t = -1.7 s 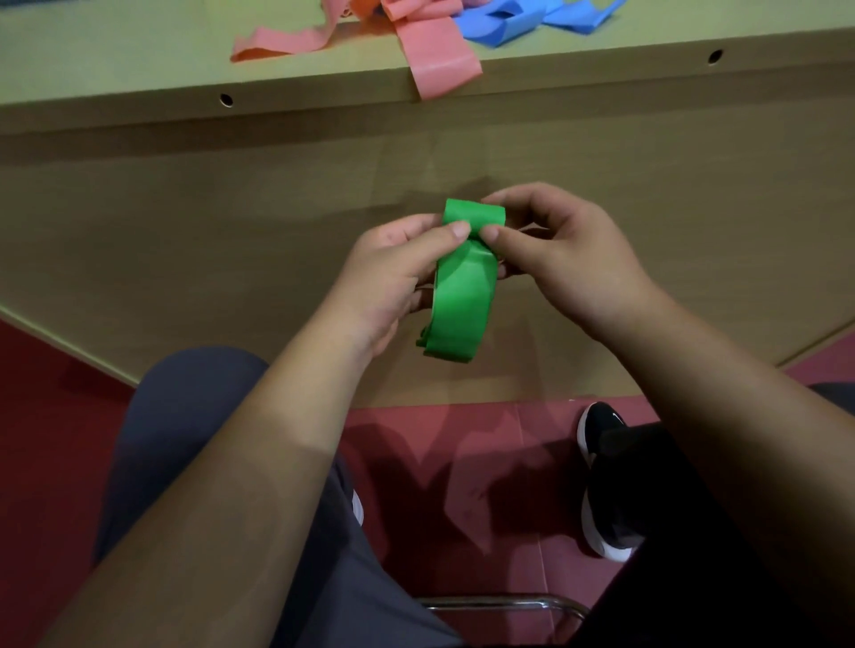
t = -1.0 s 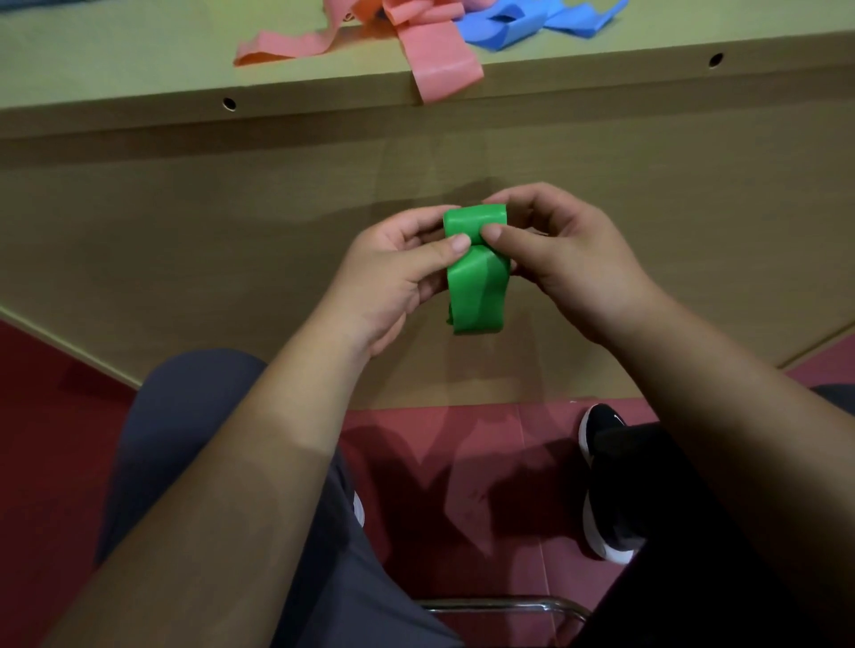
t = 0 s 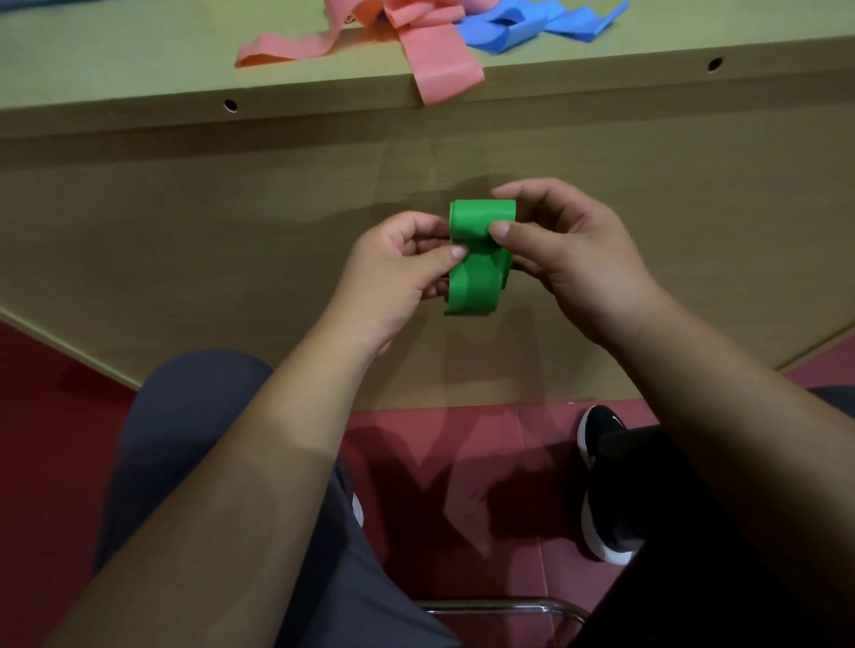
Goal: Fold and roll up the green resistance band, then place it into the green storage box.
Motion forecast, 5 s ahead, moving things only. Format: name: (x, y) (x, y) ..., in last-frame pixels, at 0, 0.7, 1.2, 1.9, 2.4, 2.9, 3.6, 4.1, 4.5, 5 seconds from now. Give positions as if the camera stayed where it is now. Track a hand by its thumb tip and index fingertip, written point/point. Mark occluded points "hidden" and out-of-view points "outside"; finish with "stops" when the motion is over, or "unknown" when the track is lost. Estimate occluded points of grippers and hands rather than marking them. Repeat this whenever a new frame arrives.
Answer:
left hand: (459, 256)/(458, 239) (459, 261)/(457, 243) (456, 264)/(451, 258) (456, 265)/(453, 246) (459, 272)/(446, 235) (469, 262)/(454, 255) (458, 272)/(443, 274) (454, 268)/(437, 275) (462, 266)/(446, 267) (467, 279)/(448, 285)
right hand: (495, 234)/(497, 203) (497, 234)/(490, 210) (498, 233)/(489, 212) (498, 237)/(484, 217) (500, 235)/(486, 216) (499, 233)/(485, 213) (501, 231)/(488, 222) (503, 228)/(490, 222) (496, 233)/(490, 220) (504, 218)/(482, 223)

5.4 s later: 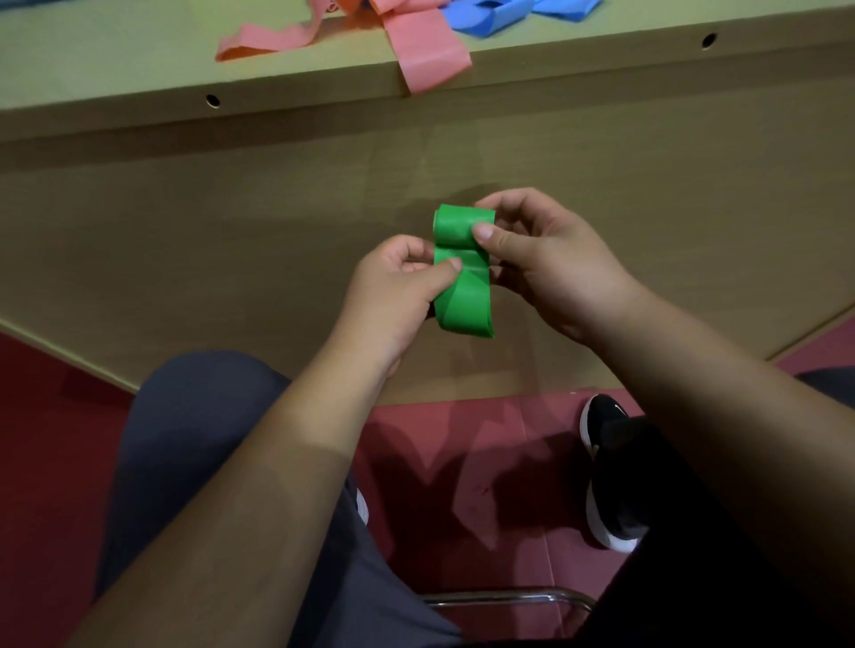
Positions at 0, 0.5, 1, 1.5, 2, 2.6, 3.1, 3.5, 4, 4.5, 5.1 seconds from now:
green resistance band: (465, 261) (463, 266) (460, 271) (465, 250) (461, 249) (462, 242) (465, 237) (466, 234) (485, 193) outside outside
left hand: (456, 268)/(447, 263) (455, 268)/(430, 263) (450, 252)/(453, 249) (458, 258)/(454, 235) (457, 272)/(451, 230) (456, 272)/(451, 234) (460, 264)/(455, 218) (462, 257)/(456, 226) (471, 232)/(464, 185) outside outside
right hand: (476, 235)/(478, 218) (475, 247)/(471, 216) (477, 267)/(469, 224) (472, 246)/(466, 222) (476, 238)/(465, 229) (478, 259)/(477, 220) (482, 247)/(481, 225) (479, 256)/(482, 222) (502, 226)/(505, 174) outside outside

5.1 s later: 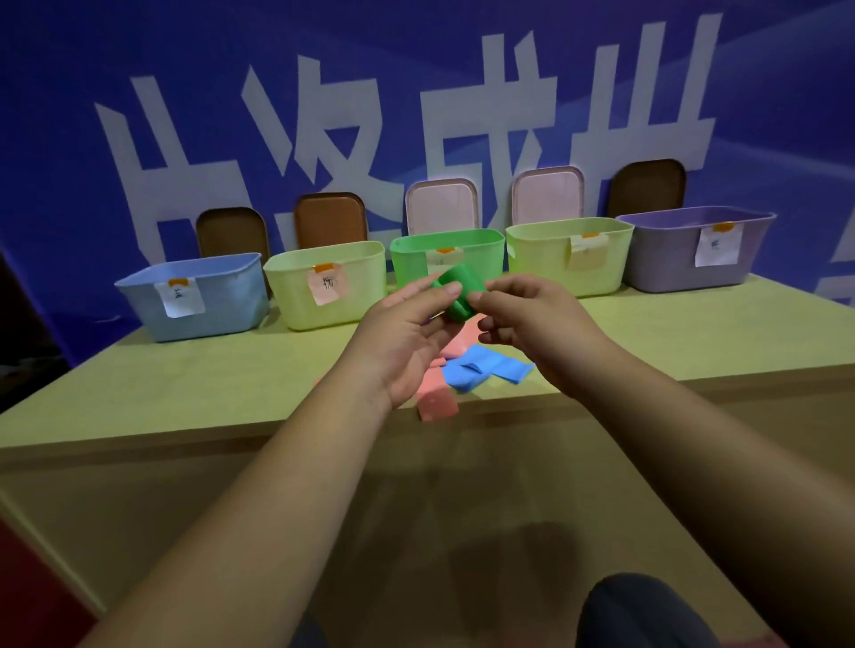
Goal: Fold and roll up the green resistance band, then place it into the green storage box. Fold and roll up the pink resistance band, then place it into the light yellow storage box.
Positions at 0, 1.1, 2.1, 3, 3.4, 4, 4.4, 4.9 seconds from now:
green resistance band: (462, 287) (449, 217) (478, 276) stops
left hand: (458, 292)/(450, 280) (447, 212)/(444, 216) (484, 272)/(474, 277) (464, 239)/(463, 247) (425, 228)/(427, 228) (410, 254)/(401, 248) (370, 259)/(367, 250) (359, 257)/(359, 253)
right hand: (471, 299)/(475, 301) (500, 218)/(493, 217) (498, 228)/(495, 227) (501, 225)/(496, 226) (471, 235)/(467, 240) (489, 256)/(481, 236) (463, 245)/(458, 234) (439, 243)/(435, 242)

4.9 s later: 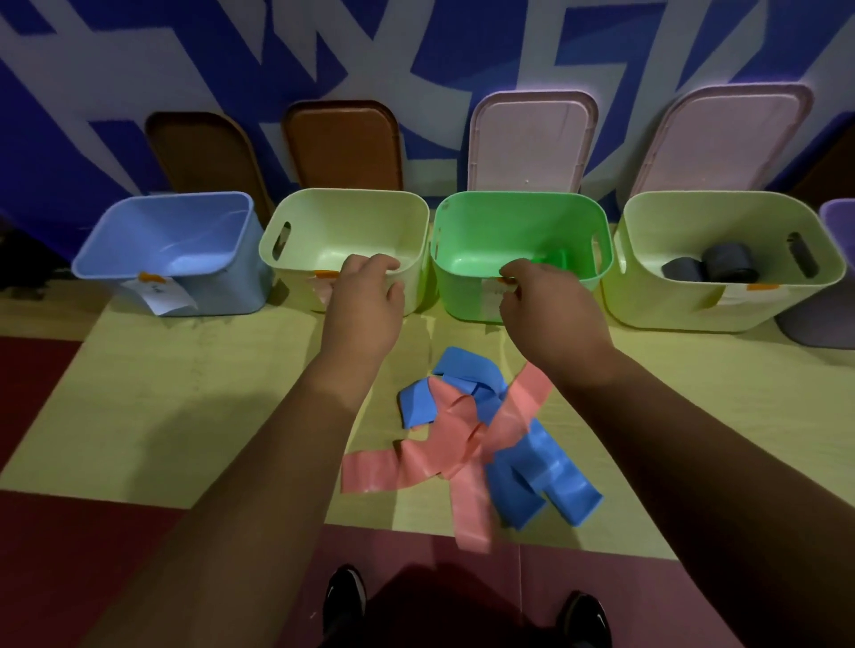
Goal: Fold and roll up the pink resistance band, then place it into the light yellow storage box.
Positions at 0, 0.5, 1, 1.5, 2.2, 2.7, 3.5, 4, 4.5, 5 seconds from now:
pink resistance band: (514, 409) (514, 409) (514, 409) (514, 409) (497, 454) (489, 539) (468, 613) (464, 568) (477, 571) (474, 563)
left hand: (393, 285)/(393, 265) (421, 405)/(439, 395) (441, 453)/(433, 431) (440, 467)/(424, 446) (428, 471)/(425, 451) outside/(466, 647) (447, 592)/(455, 601) (459, 581)/(457, 595) (460, 578)/(461, 599) (449, 571)/(448, 575)
right hand: (516, 293)/(509, 269) (472, 382)/(458, 368) (467, 451)/(452, 439) (483, 524)/(474, 492) (519, 502)/(512, 500) (514, 636)/(507, 639) (483, 605)/(475, 605) (482, 586)/(478, 585) (490, 592)/(500, 598) (500, 591)/(501, 591)

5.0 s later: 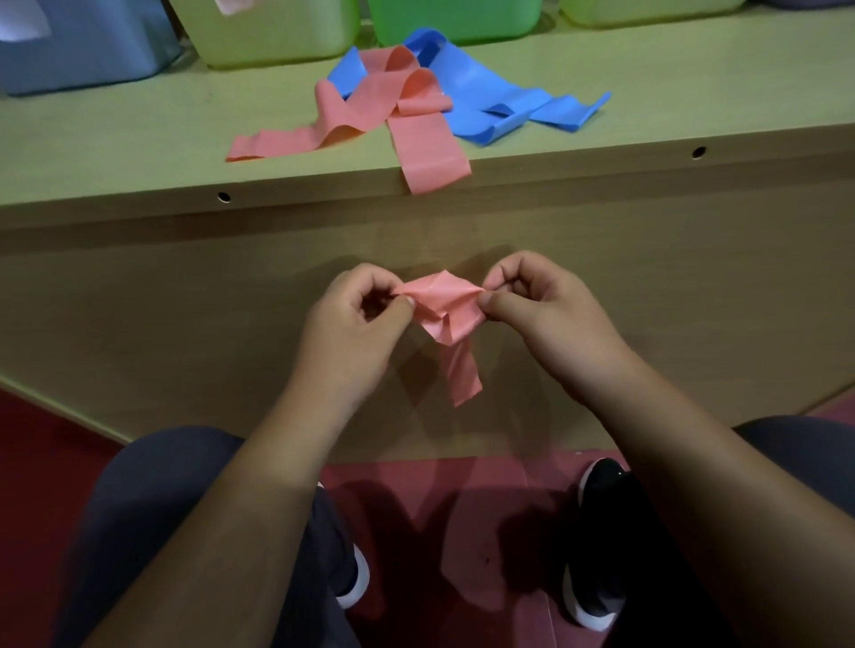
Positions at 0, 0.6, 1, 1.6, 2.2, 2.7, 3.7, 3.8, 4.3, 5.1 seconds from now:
pink resistance band: (448, 318) (465, 347) (462, 391) (459, 379) (494, 408) (462, 397) (429, 370) (435, 373) (437, 323) (444, 303)
pink resistance band: (337, 115) (337, 115) (337, 115) (337, 115) (337, 115) (337, 115) (337, 115) (337, 115) (337, 115) (361, 91)
left hand: (408, 300)/(406, 301) (410, 299)/(408, 297) (424, 356)/(405, 350) (416, 397)/(407, 364) (430, 347)/(435, 348) (431, 343)/(432, 341) (419, 310)/(429, 309) (420, 294)/(430, 292) (431, 202)/(445, 194) (343, 107)/(335, 74)
right hand: (483, 298)/(485, 294) (493, 291)/(487, 281) (487, 328)/(481, 328) (466, 358)/(461, 362) (457, 350)/(449, 352) (454, 358)/(456, 366) (435, 335)/(447, 324) (436, 324)/(441, 313) (435, 265)/(415, 272) (441, 257)/(444, 283)

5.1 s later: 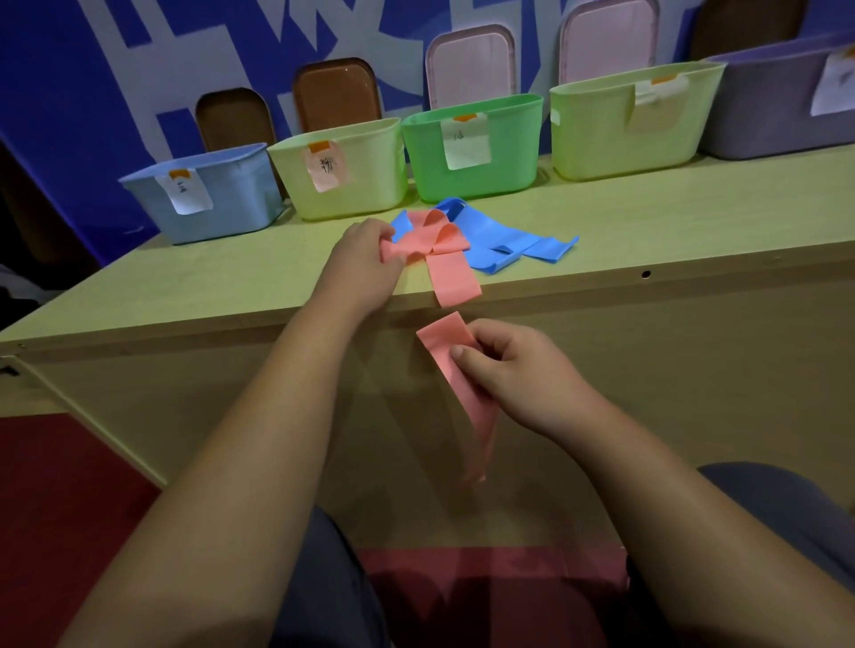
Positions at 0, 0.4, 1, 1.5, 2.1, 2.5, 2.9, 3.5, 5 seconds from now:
pink resistance band: (466, 383) (467, 391) (449, 415) (458, 421) (471, 420) (449, 438) (468, 437) (470, 431) (470, 428)
pink resistance band: (407, 242) (380, 254) (413, 444) (427, 427) (425, 432) (455, 494) (442, 462) (436, 420) (434, 440)
left hand: (396, 253)/(391, 233) (362, 260)/(365, 258) (394, 423)/(412, 412) (383, 394)/(403, 412) (400, 394)/(405, 394) (416, 405)/(426, 399) (413, 412)/(425, 407) (396, 411)/(406, 409) (402, 400)/(392, 378)
right hand: (460, 351)/(463, 369) (456, 334)/(460, 349) (435, 382)/(421, 382) (446, 384)/(432, 391) (463, 386)/(457, 397) (441, 411)/(433, 413) (450, 409)/(455, 423) (464, 395)/(463, 411) (462, 391)/(457, 404)

